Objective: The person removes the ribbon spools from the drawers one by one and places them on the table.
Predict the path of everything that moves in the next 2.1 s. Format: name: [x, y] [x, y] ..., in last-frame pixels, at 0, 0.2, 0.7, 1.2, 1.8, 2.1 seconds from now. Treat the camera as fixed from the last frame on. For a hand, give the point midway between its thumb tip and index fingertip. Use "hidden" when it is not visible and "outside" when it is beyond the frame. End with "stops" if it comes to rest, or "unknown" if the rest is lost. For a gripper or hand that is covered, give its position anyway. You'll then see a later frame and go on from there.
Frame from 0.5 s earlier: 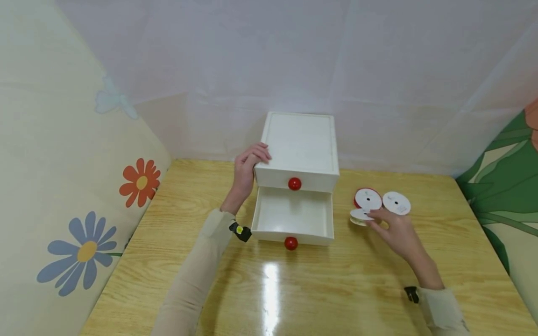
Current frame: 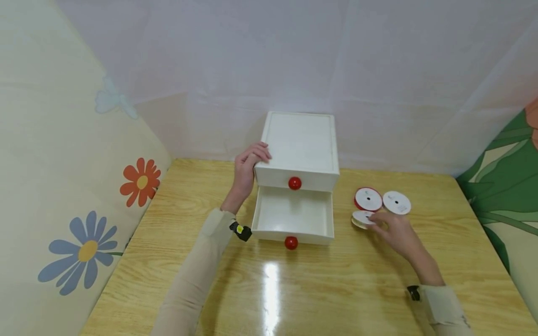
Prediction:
right hand: [360, 224] [360, 226] [357, 227] [349, 221] [333, 229] [322, 239]

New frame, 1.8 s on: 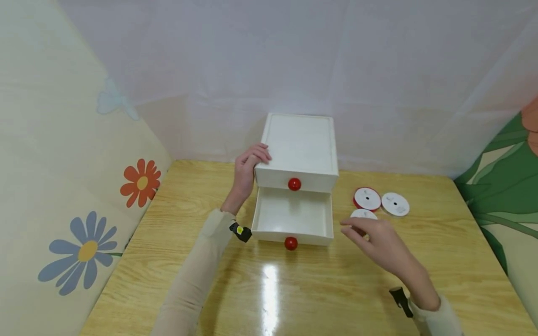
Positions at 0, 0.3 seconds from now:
right hand: [332, 229] [322, 239]

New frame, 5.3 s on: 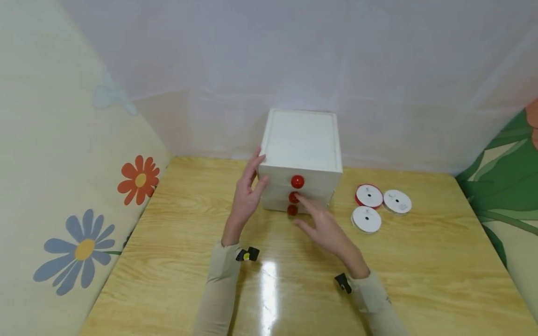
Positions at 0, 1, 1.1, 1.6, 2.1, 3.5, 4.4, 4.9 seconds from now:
white bottom drawer with red knob: [293, 206] [293, 206] [294, 206] [293, 207] [293, 213] [292, 232] stops
right hand: [285, 208] [284, 213] [284, 214] [282, 215] [280, 227] [281, 239] [286, 221] [288, 220]

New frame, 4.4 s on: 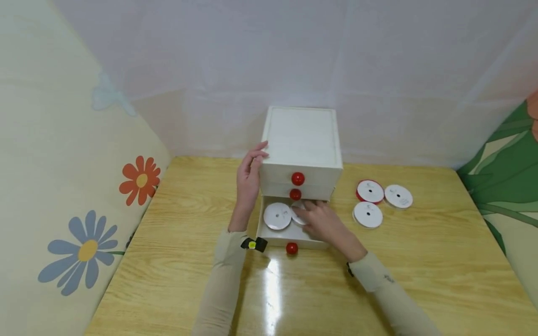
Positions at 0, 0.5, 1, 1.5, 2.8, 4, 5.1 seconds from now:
white spool of pale yellow ribbon: [303, 215] [303, 213] [305, 215] [325, 209] [388, 208] [397, 216] [387, 215]
right hand: [288, 218] [289, 218] [295, 219] [318, 216] [381, 211] [388, 224] [375, 223]

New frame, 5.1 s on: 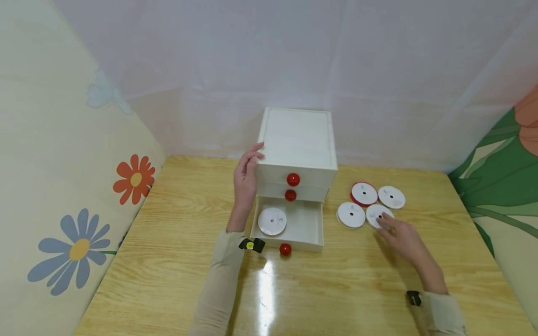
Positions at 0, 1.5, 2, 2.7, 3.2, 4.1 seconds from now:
white spool of pink ribbon: [272, 221] [272, 221] [271, 220] [274, 217] [291, 217] [356, 207]
right hand: [368, 225] [268, 227] [263, 228] [267, 215] [285, 215] [355, 206]

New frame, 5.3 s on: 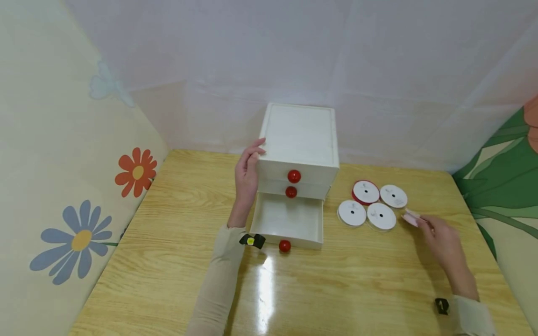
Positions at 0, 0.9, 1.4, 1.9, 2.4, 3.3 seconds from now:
white bottom drawer with red knob: [288, 225] [288, 225] [288, 225] [288, 225] [287, 224] [290, 206]
right hand: [411, 220] [392, 221] [325, 237] [288, 252] [274, 248] [276, 217]

